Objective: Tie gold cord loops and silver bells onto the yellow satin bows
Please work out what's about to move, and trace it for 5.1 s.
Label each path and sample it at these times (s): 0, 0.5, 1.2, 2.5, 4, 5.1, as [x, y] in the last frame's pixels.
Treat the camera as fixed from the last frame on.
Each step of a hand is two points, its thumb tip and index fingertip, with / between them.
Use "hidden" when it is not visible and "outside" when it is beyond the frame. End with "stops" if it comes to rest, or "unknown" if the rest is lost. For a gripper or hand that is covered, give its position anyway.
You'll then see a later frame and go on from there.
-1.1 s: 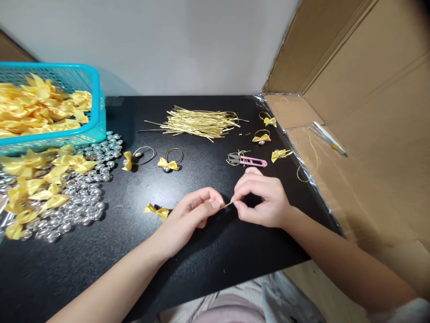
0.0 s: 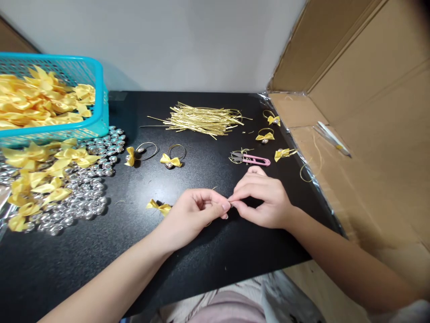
yellow satin bow: [159, 207] [159, 207] [159, 207] [159, 207] [159, 209] outside
gold cord: [230, 204] [224, 195] [223, 192] [223, 193] [209, 199] hidden
pink thread snips: [251, 159] [247, 158] [250, 158] [237, 188] hidden [257, 163]
left hand: [232, 203]/[228, 217] [222, 202]/[221, 206] [222, 193]/[217, 204] [221, 191]/[216, 203] [151, 217]/[161, 201] unknown
right hand: [233, 200]/[233, 207] [246, 166]/[248, 158] [251, 162]/[246, 158] [232, 189]/[235, 196] [225, 177]/[223, 175] [253, 153]/[251, 145]

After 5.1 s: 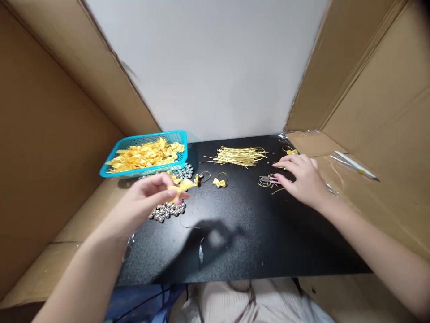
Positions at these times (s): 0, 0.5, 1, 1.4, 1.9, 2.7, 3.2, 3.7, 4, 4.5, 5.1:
yellow satin bow: [181, 188] [239, 199] [240, 195] [240, 194] [240, 196] [240, 198] [246, 207] [248, 210] [245, 203] [231, 192] [227, 193]
gold cord: hidden hidden hidden hidden [254, 183] [264, 177] [267, 161] [262, 177] [256, 175] [244, 186] [242, 204]
sewing needle: hidden hidden hidden hidden [279, 172] [338, 142] hidden hidden hidden hidden hidden
left hand: [178, 190]/[167, 195] [241, 198]/[233, 205] [244, 200]/[234, 202] [244, 196]/[239, 197] [239, 199]/[236, 201] [240, 203]/[236, 203] [247, 209]/[249, 214] [250, 213]/[250, 217] [246, 205]/[246, 212] [230, 194]/[232, 200] [194, 199]/[193, 196]
right hand: [274, 174]/[272, 169] [240, 199]/[240, 195] [244, 194]/[244, 199] [243, 194]/[242, 198] [277, 173]/[278, 173] [321, 137]/[328, 155] [304, 92]/[306, 98] [292, 111]/[293, 109] [282, 103]/[282, 113] [288, 154]/[290, 156] [264, 177]/[266, 183]

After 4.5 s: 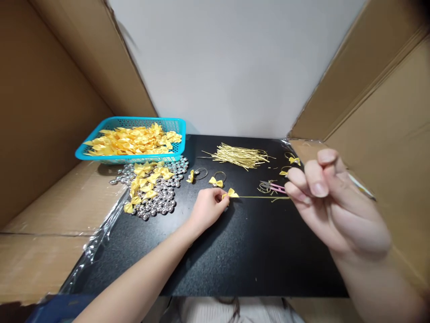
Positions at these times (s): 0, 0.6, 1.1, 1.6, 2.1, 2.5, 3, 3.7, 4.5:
gold cord: [262, 197] [246, 212] [248, 212] [250, 212] stops
yellow bow with bell and loop: [192, 176] [192, 176] [192, 176] [192, 176] [192, 176] [192, 176] [192, 176] [192, 176] [215, 179]
silver bell: hidden hidden hidden hidden hidden hidden [201, 171] [210, 171] hidden
left hand: [229, 197]/[230, 203] [189, 199]/[187, 195] [177, 205]/[173, 200] [174, 205]/[172, 205] [189, 192]/[186, 193] [181, 182]/[180, 179] [196, 171]/[193, 173] [202, 172]/[203, 174] [215, 173]/[210, 175]
right hand: [324, 165]/[325, 168] [273, 185]/[274, 192] [263, 190]/[261, 195] [262, 194]/[261, 197] [257, 197]/[258, 198] [254, 197]/[255, 199] stops

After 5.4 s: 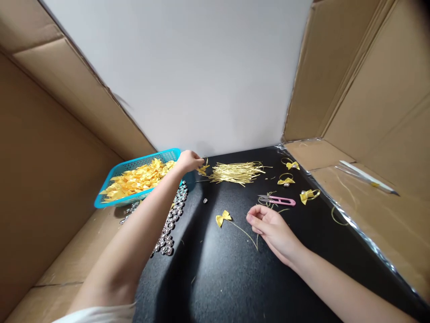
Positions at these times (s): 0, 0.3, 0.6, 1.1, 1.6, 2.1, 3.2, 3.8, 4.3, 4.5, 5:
gold cord: [248, 235] [248, 234] [248, 235] [246, 234] [248, 237] hidden [232, 222] [232, 223] [233, 224] [233, 223] [232, 227]
silver bell: [205, 200] [205, 200] [205, 200] [214, 209] [224, 220] [222, 223] [229, 234] hidden hidden hidden hidden
sewing needle: hidden hidden hidden hidden hidden [234, 226] hidden hidden hidden hidden [276, 209]
left hand: [205, 164]/[202, 161] [201, 160]/[198, 155] [200, 203]/[198, 196] [208, 200]/[209, 201] [226, 216]/[233, 216] [227, 228]/[231, 222] [239, 240]/[239, 236] [238, 238]/[238, 239] [237, 237]/[239, 236] [239, 239]/[240, 236] [224, 223]/[225, 225]
right hand: [246, 215]/[249, 216] [246, 214]/[250, 216] [248, 212]/[246, 212] [249, 209]/[250, 216] [243, 214]/[245, 222] [237, 230]/[237, 236] [237, 237]/[231, 239] [236, 238]/[229, 239] [233, 237]/[235, 242] [234, 235]/[236, 237] [267, 211]/[275, 212]

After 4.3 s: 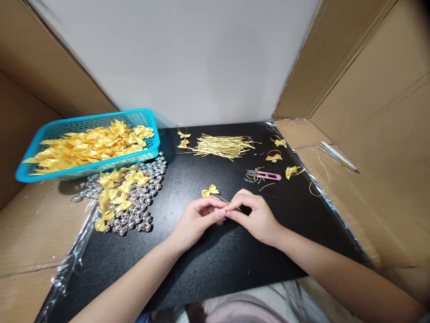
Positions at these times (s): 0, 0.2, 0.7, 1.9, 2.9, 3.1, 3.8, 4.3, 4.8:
yellow satin bow: [210, 191] [210, 191] [214, 199] [228, 200] [224, 210] [222, 209] [227, 203] [232, 217] [230, 212]
gold cord: [223, 198] [223, 198] [236, 203] [213, 186] [231, 203] [239, 199] [272, 185] [269, 181] [264, 174]
silver bell: hidden hidden hidden hidden hidden hidden [225, 205] [227, 215] [225, 213]
sewing needle: hidden hidden [299, 180] [210, 126] hidden hidden hidden hidden hidden
left hand: [228, 211]/[229, 210] [230, 213]/[230, 209] [210, 198]/[211, 199] [226, 202]/[231, 191] [224, 205]/[228, 202] [225, 206]/[228, 200] [230, 199]/[227, 186] [235, 223]/[237, 212] [232, 220]/[233, 204]
right hand: [223, 212]/[225, 215] [224, 209]/[225, 211] [293, 182]/[291, 184] [195, 135]/[206, 134] [257, 143]/[259, 143] [263, 142]/[266, 141] [325, 103]/[310, 112] [333, 36]/[319, 71] unknown

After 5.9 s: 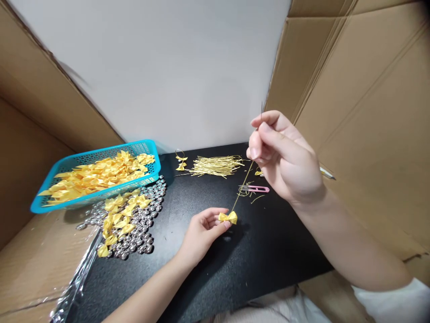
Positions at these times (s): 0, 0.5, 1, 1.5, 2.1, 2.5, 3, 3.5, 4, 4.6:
yellow satin bow: [228, 218] [226, 214] [227, 215] [227, 219] [219, 212] [222, 214] [224, 215] stops
sewing needle: [261, 111] [261, 108] [255, 109] [240, 170] [230, 211] [228, 216] hidden hidden hidden hidden
left hand: [234, 224]/[229, 213] [228, 216]/[227, 214] [227, 214]/[227, 217] [229, 220]/[228, 223] [221, 214]/[217, 217] [221, 219]/[217, 222] [221, 222]/[221, 224] [221, 224]/[221, 224] stops
right hand: [257, 112]/[255, 126] [258, 109]/[256, 124] [254, 110]/[253, 123] [254, 133]/[255, 137] [242, 203]/[240, 206] [233, 216]/[231, 227] [231, 219]/[234, 234] stops

